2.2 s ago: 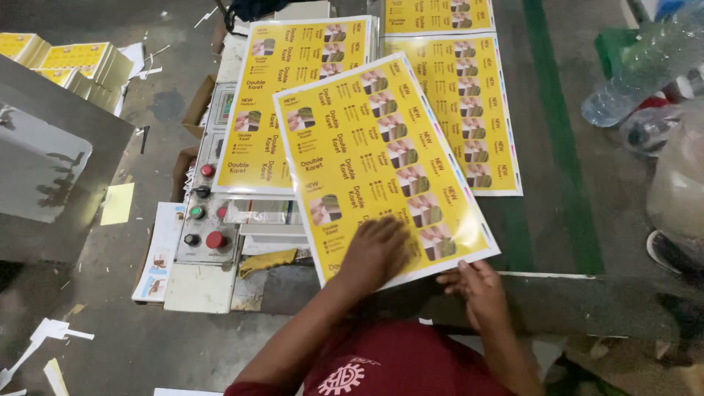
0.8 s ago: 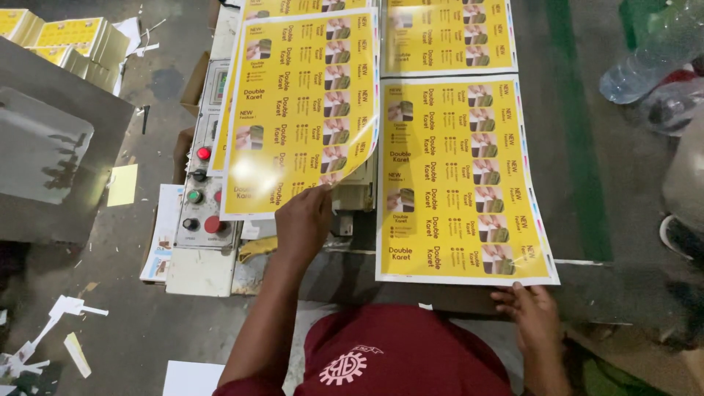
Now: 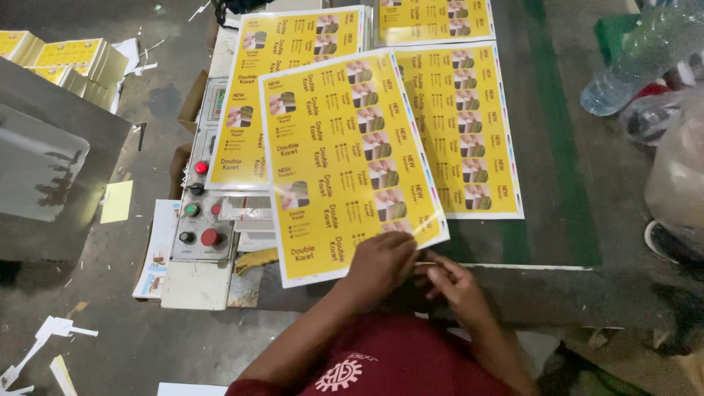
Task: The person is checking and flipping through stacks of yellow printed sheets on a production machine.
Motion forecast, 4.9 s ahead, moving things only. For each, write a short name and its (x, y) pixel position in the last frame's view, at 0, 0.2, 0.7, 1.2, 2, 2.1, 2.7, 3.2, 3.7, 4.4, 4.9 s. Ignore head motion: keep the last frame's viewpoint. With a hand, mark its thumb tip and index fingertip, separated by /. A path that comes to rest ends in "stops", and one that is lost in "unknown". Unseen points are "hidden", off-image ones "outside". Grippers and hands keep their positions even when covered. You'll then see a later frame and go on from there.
yellow printed sheet: (350, 165) (364, 171) (439, 184) (470, 199) (451, 170) (449, 163) (442, 53) stops
yellow printed sheet: (275, 61) (275, 61) (275, 61) (295, 98) (307, 126) (306, 127) (366, 178) (425, 184) (474, 199) (455, 184) (438, 60)
yellow printed sheet: hidden hidden hidden hidden hidden hidden (278, 98) (278, 98) (278, 98) (294, 102) (306, 118)
left hand: (414, 256)/(412, 247) (432, 275)/(429, 252) (339, 196)/(322, 169) (314, 172)/(319, 173) (337, 205)/(336, 202) (338, 206)/(338, 202) (435, 274)/(433, 263) (349, 194)/(349, 185) (330, 184)/(325, 179) (304, 169)/(304, 171) (337, 196)/(338, 198)
right hand: (433, 274)/(425, 254) (442, 264)/(433, 252) (518, 283)/(513, 274) (534, 301)/(530, 294) (510, 263)/(508, 256) (505, 252)/(505, 246) (448, 272)/(433, 268) (507, 277)/(500, 269) (538, 298)/(532, 292) (508, 281)/(505, 278) (486, 274)/(484, 259)

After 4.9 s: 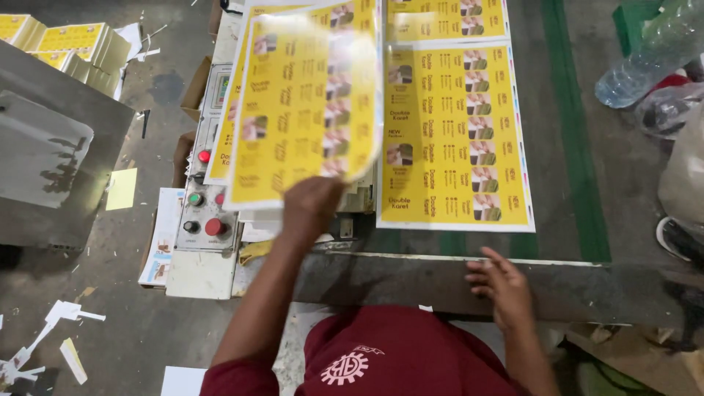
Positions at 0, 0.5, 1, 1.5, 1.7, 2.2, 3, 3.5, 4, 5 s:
yellow printed sheet: (308, 105) (376, 154) (462, 180) (470, 192) (468, 189) (458, 162) (450, 28) stops
yellow printed sheet: hidden (264, 86) (264, 86) (297, 93) (300, 106) (297, 118) (369, 172) (472, 187) (479, 194) (450, 32)
yellow printed sheet: hidden hidden hidden hidden hidden hidden (276, 75) (276, 75) (299, 82) (291, 80)
left hand: (340, 185)/(340, 188) (411, 236)/(404, 229) (322, 190)/(317, 162) (317, 151)/(317, 155) (327, 178)/(323, 176) (328, 186)/(330, 183) (412, 244)/(409, 234) (329, 187)/(326, 156) (323, 173)/(320, 163) (294, 136)/(292, 142)
right hand: (489, 265)/(487, 250) (466, 246)/(460, 245) (543, 282)/(539, 274) (542, 291)/(536, 288) (540, 291)/(533, 290) (522, 250)/(523, 243) (472, 255)/(466, 244) (547, 283)/(543, 275) (549, 294)/(544, 289) (520, 258)/(524, 245)

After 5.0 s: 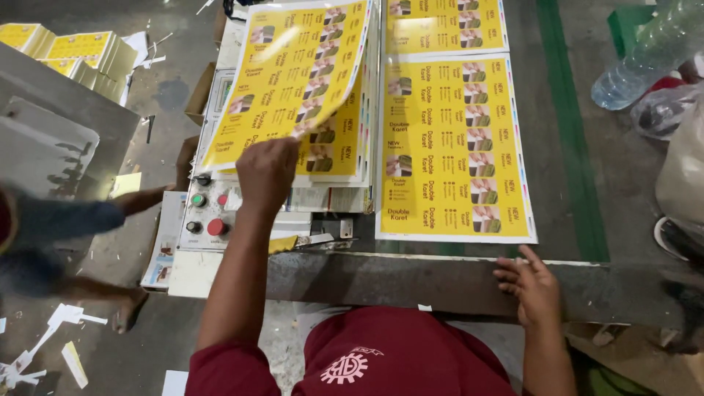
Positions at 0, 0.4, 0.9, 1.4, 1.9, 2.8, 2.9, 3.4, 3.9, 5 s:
yellow printed sheet: (292, 86) (353, 155) (430, 167) (478, 193) (469, 192) (445, 43) stops
yellow printed sheet: hidden (274, 72) (274, 72) (296, 92) (302, 85) (343, 140) (353, 154) (417, 175) (476, 192) (456, 155)
yellow printed sheet: hidden hidden hidden hidden hidden (265, 87) (265, 87) (265, 87) (265, 87) (303, 118)
left hand: (295, 141)/(293, 147) (431, 252)/(428, 239) (331, 181)/(333, 173) (315, 172)/(318, 164) (290, 142)/(289, 142) (395, 231)/(395, 225) (424, 253)/(421, 245) (353, 195)/(346, 197) (325, 193)/(323, 180) (336, 191)/(335, 187)
right hand: (520, 261)/(525, 248) (441, 252)/(436, 238) (514, 268)/(511, 258) (546, 296)/(542, 286) (533, 296)/(528, 288) (458, 264)/(456, 249) (433, 266)/(432, 247) (510, 268)/(503, 258) (548, 295)/(542, 289) (514, 251)/(514, 244)

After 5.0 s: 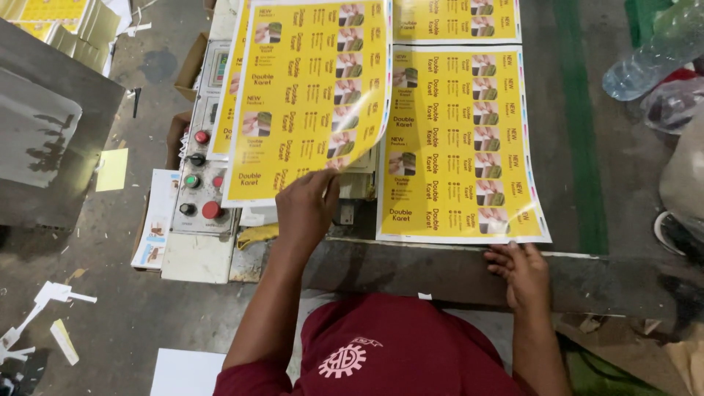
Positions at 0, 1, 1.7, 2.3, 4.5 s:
yellow printed sheet: (462, 145) (440, 40) stops
yellow printed sheet: (310, 101) (439, 159) (476, 193) (460, 176) (444, 64)
yellow printed sheet: hidden (291, 69) (291, 69) (291, 75) (462, 243)
left hand: (338, 179)/(336, 175) (344, 171)/(338, 152) (334, 165)/(329, 141) (324, 148)/(314, 150) (300, 225)/(297, 218)
right hand: (514, 244)/(514, 236) (527, 259)/(522, 248) (548, 297)/(541, 293) (528, 263)/(524, 258) (527, 320)/(526, 308)

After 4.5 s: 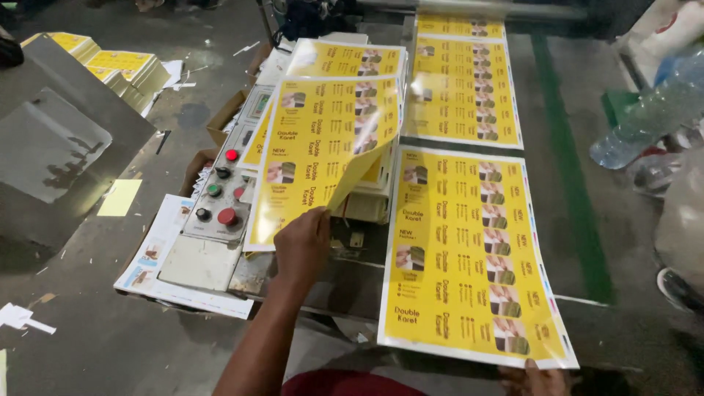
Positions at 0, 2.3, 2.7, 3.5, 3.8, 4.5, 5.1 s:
yellow printed sheet: (468, 253) (459, 34) (459, 34) (459, 34) (459, 34) (459, 34) hidden
yellow printed sheet: (321, 154) (475, 259) (480, 193) (465, 83) stops
yellow printed sheet: (343, 61) (316, 159) (324, 131) (400, 194) (449, 210) (491, 254) (472, 214)
yellow printed sheet: hidden (324, 78) (324, 78) (324, 78) (324, 78) (323, 94) (344, 119)
left hand: (325, 215)/(323, 209) (326, 220)/(322, 223) (325, 206)/(322, 201) (429, 314)/(432, 295) (350, 184)/(353, 172) (316, 159)/(316, 158) (325, 202)/(321, 197)
right hand: (527, 359)/(525, 348) (536, 370)/(544, 350) (529, 289)/(526, 287) (457, 295)/(450, 285) (521, 314)/(517, 310) (546, 348)/(549, 330) (526, 327)/(524, 323)

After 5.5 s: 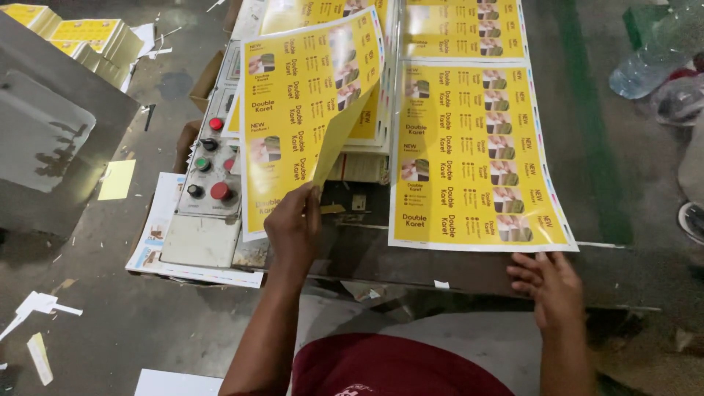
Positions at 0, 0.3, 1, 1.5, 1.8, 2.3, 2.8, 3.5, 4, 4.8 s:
yellow printed sheet: (475, 154) (466, 42) (466, 42) (466, 42) (466, 42) (466, 42) (466, 42) (466, 42) hidden hidden
yellow printed sheet: (306, 116) (356, 156) (483, 197) (495, 210) (488, 217) (480, 186) (468, 54) stops
yellow printed sheet: hidden (305, 41) (305, 41) (323, 40) (320, 38) (327, 93) (332, 146) (469, 194) (496, 213) (482, 191)
left hand: (313, 192)/(310, 185) (400, 247)/(403, 236) (350, 165)/(320, 133) (310, 131)/(306, 136) (306, 171)/(305, 167) (311, 197)/(311, 188) (373, 240)/(376, 228) (199, 192)/(183, 182) (201, 189)/(191, 192) (326, 157)/(310, 129)
right hand: (543, 256)/(542, 243) (479, 283)/(474, 265) (562, 305)/(561, 297) (571, 324)/(570, 311) (571, 331)/(566, 321) (546, 291)/(539, 290) (509, 283)/(508, 266) (552, 304)/(548, 291) (573, 332)/(568, 325) (553, 302)/(549, 300)

